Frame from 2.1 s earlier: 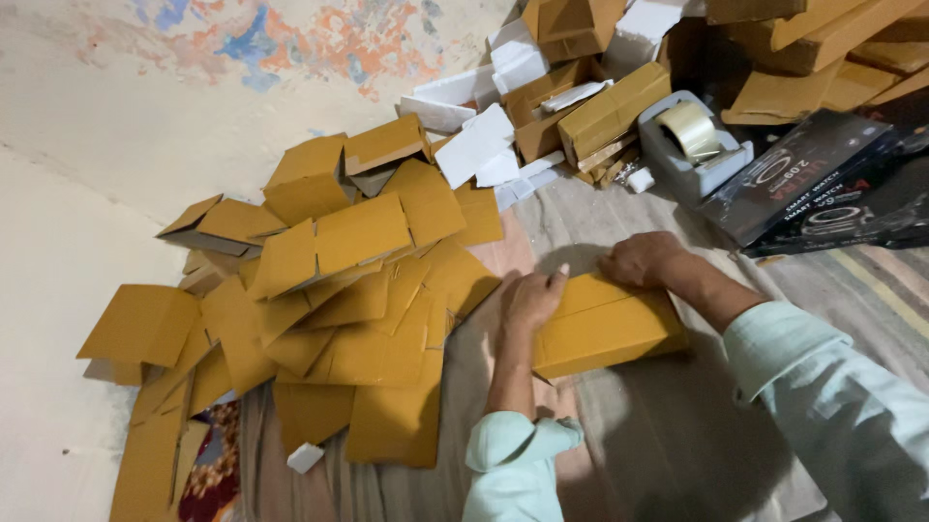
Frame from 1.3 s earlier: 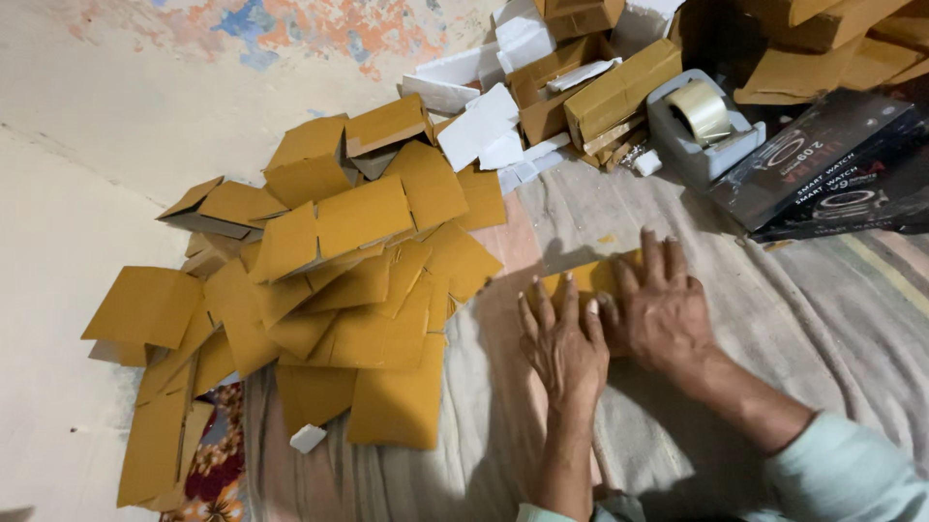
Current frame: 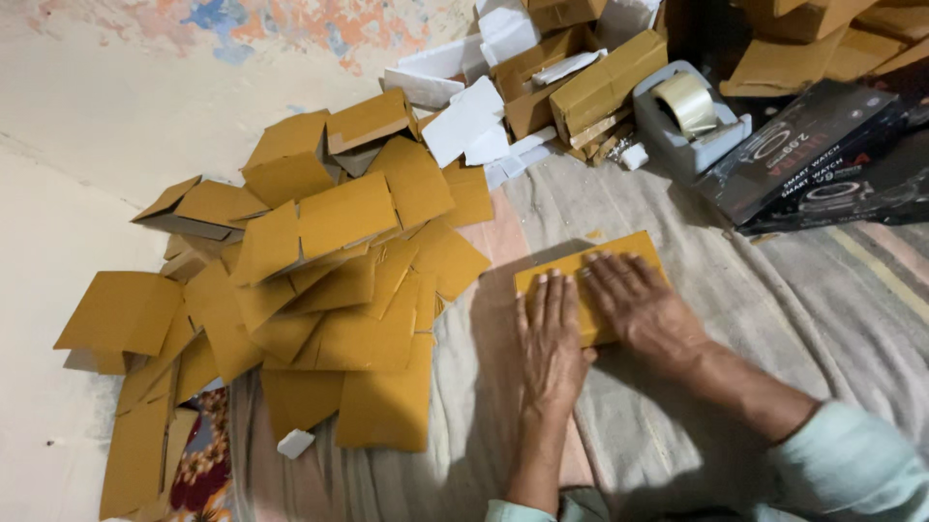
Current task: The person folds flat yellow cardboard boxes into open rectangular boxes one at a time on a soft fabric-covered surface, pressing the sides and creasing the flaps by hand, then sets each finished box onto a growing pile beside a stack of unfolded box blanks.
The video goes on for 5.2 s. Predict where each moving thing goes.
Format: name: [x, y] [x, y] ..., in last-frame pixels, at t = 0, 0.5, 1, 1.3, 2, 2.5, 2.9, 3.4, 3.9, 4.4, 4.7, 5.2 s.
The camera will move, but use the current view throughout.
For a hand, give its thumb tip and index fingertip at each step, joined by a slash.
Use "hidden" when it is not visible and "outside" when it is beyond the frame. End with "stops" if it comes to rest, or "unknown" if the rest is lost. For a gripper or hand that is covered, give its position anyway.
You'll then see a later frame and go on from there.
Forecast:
yellow cardboard box: [586, 289] [592, 293] [571, 260] [601, 284] [600, 287] [593, 273] [597, 292] [595, 298] [596, 291] [592, 293] stops
left hand: [595, 348]/[566, 276] [529, 293]/[511, 291] [535, 319]/[505, 266] [536, 316]/[520, 271] [570, 349]/[523, 275] [578, 327]/[517, 271] [549, 343]/[516, 292] [535, 320]/[524, 311] [602, 325]/[554, 248] [573, 314]/[526, 288] [569, 326]/[548, 308] [556, 301]/[506, 270]
right hand: [591, 359]/[590, 275] [623, 269]/[665, 233] [631, 299]/[640, 200] [641, 292]/[652, 218] [654, 332]/[648, 231] [640, 288]/[644, 228] [653, 304]/[654, 240] [650, 275]/[642, 237] [659, 292]/[656, 246] [637, 325]/[620, 281] [634, 315]/[621, 285] [636, 298]/[640, 221]

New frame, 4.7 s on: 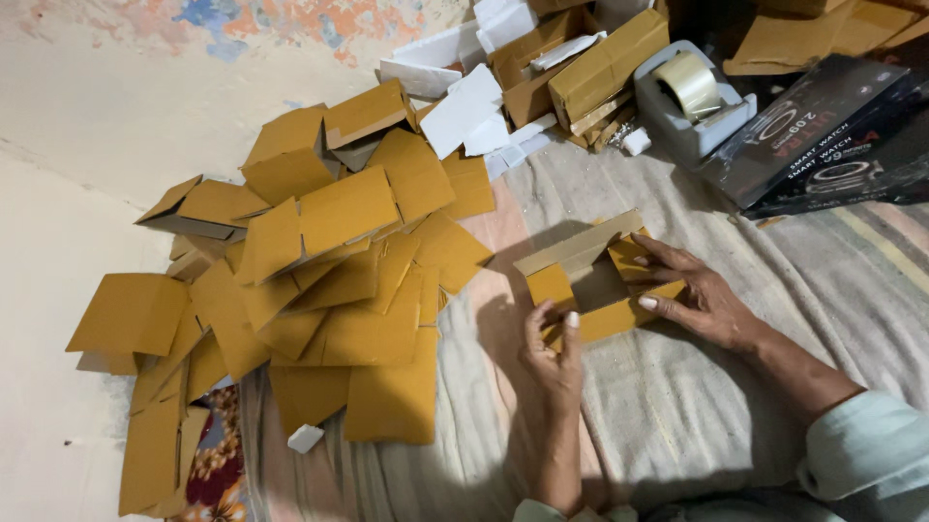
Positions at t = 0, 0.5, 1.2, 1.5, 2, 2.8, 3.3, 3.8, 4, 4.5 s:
yellow cardboard box: [598, 283] [592, 281] [607, 294] [600, 299] [611, 335] [620, 321] [604, 307] [608, 310] [609, 309] [608, 299]
left hand: [574, 315]/[552, 298] [560, 290]/[509, 260] [556, 297]/[546, 280] [579, 287]/[561, 265] [589, 288]/[579, 303] [614, 337]/[581, 294] [591, 315]/[560, 287] [575, 295]/[555, 271] [576, 282]/[555, 265] [580, 287]/[561, 260]
right hand: [639, 303]/[625, 273] [641, 285]/[643, 207] [645, 271]/[646, 250] [598, 298]/[605, 250] [612, 307]/[624, 275] [636, 315]/[635, 261] [604, 287]/[615, 242] [607, 285]/[611, 234] [629, 281]/[640, 249] [612, 265]/[629, 235]

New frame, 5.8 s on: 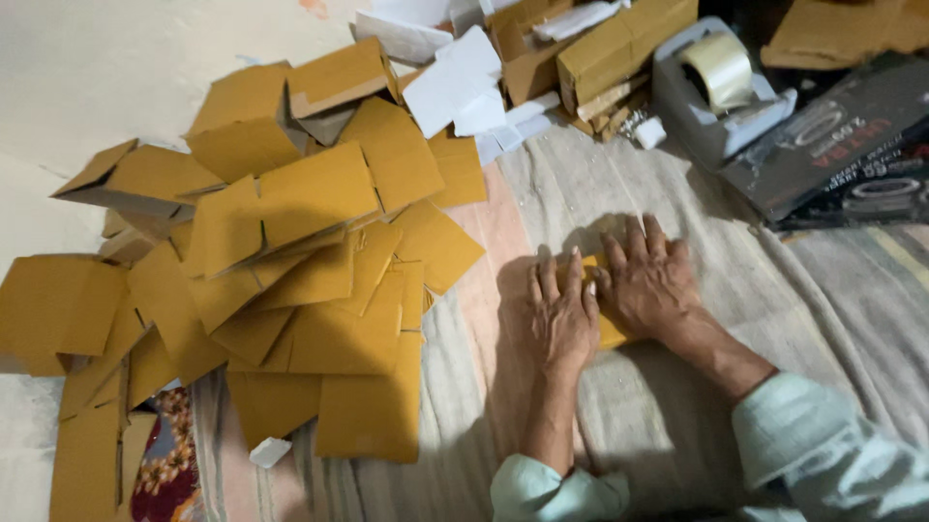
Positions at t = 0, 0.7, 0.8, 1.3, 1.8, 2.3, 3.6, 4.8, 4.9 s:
left hand: [594, 284]/[576, 247] [558, 280]/[539, 254] [562, 278]/[539, 253] [574, 269]/[553, 252] [569, 277]/[549, 246] [563, 261]/[546, 248] [571, 259]/[564, 260] [583, 328]/[576, 266] [592, 350]/[568, 281]
right hand: [599, 276]/[611, 233] [624, 259]/[640, 212] [617, 254]/[637, 204] [610, 274]/[624, 221] [613, 263]/[626, 217] [572, 269]/[579, 235] [592, 268]/[601, 256] [595, 350]/[591, 267] [602, 348]/[589, 260]

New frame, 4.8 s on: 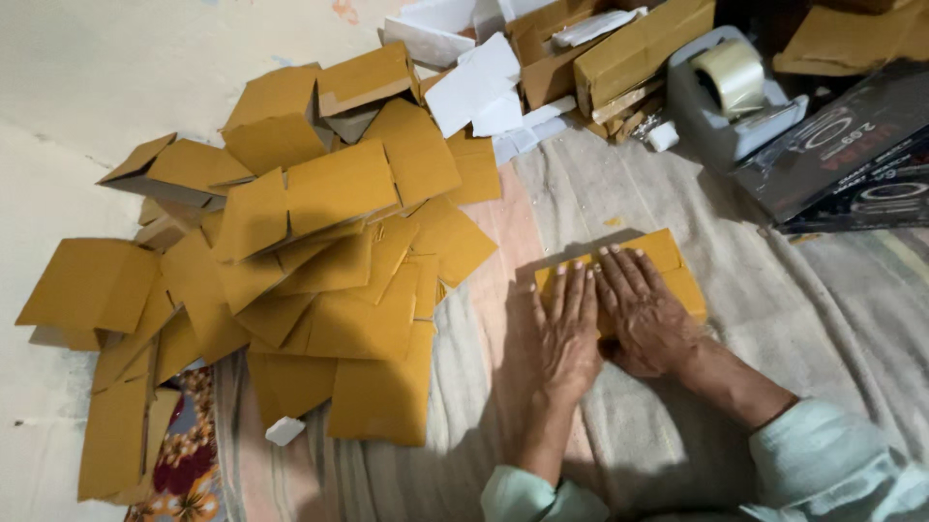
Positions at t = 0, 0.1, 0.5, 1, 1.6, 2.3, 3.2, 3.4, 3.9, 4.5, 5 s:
left hand: [592, 329]/[587, 266] [601, 350]/[579, 281] [603, 320]/[589, 269] [586, 282]/[570, 250] [554, 272]/[547, 268] [592, 279]/[567, 254] [604, 351]/[571, 294] [601, 335]/[596, 275] [609, 335]/[591, 274] [595, 334]/[564, 285] [575, 261]/[553, 249]
right hand: [604, 350]/[602, 268] [610, 348]/[600, 261] [614, 348]/[607, 270] [613, 299]/[612, 242] [623, 253]/[633, 223] [600, 280]/[620, 242] [624, 338]/[643, 257] [601, 351]/[606, 273] [609, 343]/[599, 265] [629, 338]/[632, 262] [609, 250]/[620, 234]

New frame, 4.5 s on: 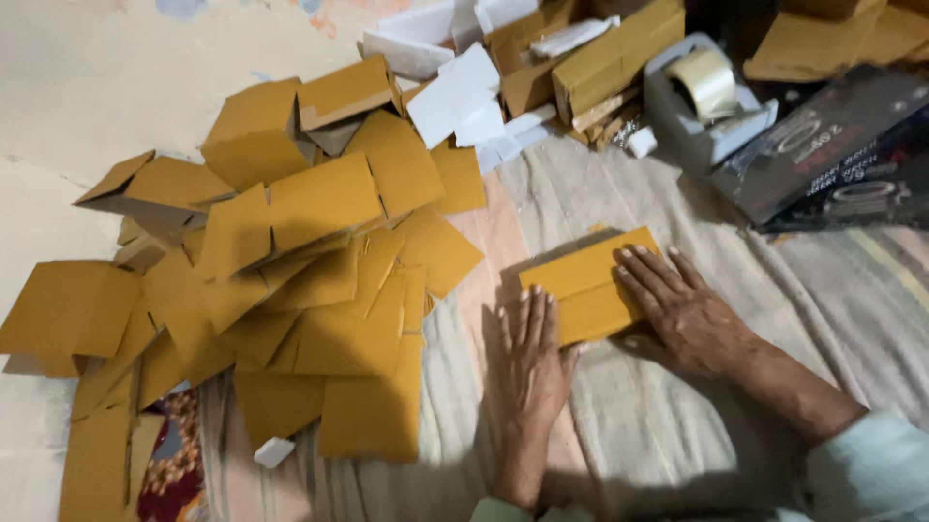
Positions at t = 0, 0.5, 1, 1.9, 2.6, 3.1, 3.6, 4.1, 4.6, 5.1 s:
yellow cardboard box blank: [370, 406] [370, 406] [370, 406] [370, 406] [486, 353] [615, 305] [575, 270] [591, 295] stops
left hand: [584, 339]/[551, 291] [562, 266]/[540, 256] [538, 295]/[523, 275] [486, 292]/[497, 279] [486, 389]/[501, 376] [546, 361]/[516, 347] [484, 305]/[477, 287] [473, 354]/[491, 312] [530, 342]/[517, 287] [531, 299]/[473, 260]
right hand: [617, 342]/[616, 266] [595, 255]/[605, 239] [643, 278]/[670, 233] [519, 456]/[493, 432] [639, 300]/[629, 275] [731, 270]/[759, 238] [656, 235]/[661, 222] [668, 250]/[652, 213] [629, 315]/[621, 283] [633, 270]/[656, 194]

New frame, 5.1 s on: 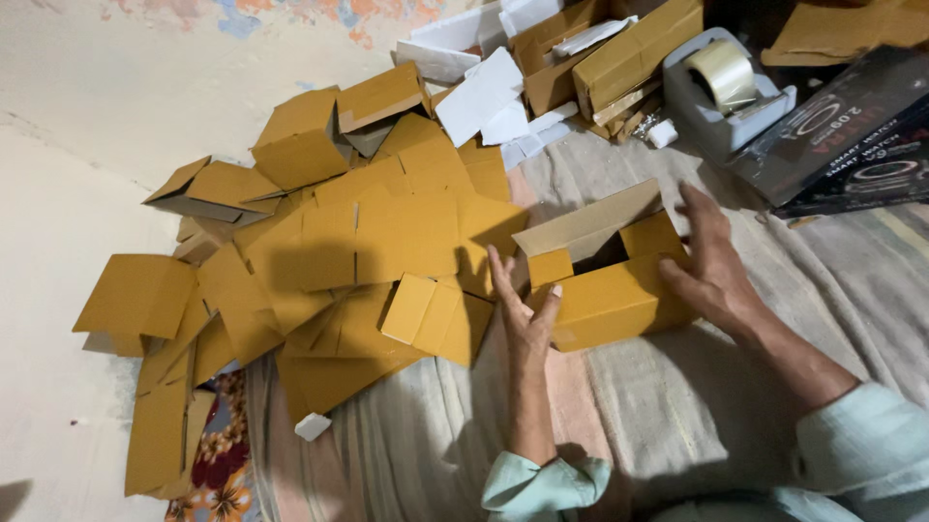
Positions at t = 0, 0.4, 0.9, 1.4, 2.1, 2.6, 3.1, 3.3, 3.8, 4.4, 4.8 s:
yellow cardboard box blank: [607, 276] [608, 288] [627, 286] [623, 287] [634, 278] [610, 282] [619, 284] [607, 289] [618, 286] [625, 292] [636, 287]
left hand: [553, 289]/[497, 253] [561, 295]/[545, 272] [579, 291]/[572, 273] [606, 318]/[569, 283] [577, 294]/[548, 268] [575, 294]/[537, 262] [578, 301]/[549, 267] [575, 301]/[546, 269] [590, 292]/[571, 255] [582, 263]/[572, 268] [601, 256]/[593, 259]
right hand: [654, 259]/[676, 184] [652, 242]/[650, 230] [674, 259]/[671, 229] [630, 278]/[629, 221] [678, 246]/[666, 210] [604, 286]/[617, 233] [647, 254]/[657, 206] [603, 297]/[610, 249] [617, 278]/[628, 231] [639, 254]/[656, 226] [649, 245]/[662, 233]

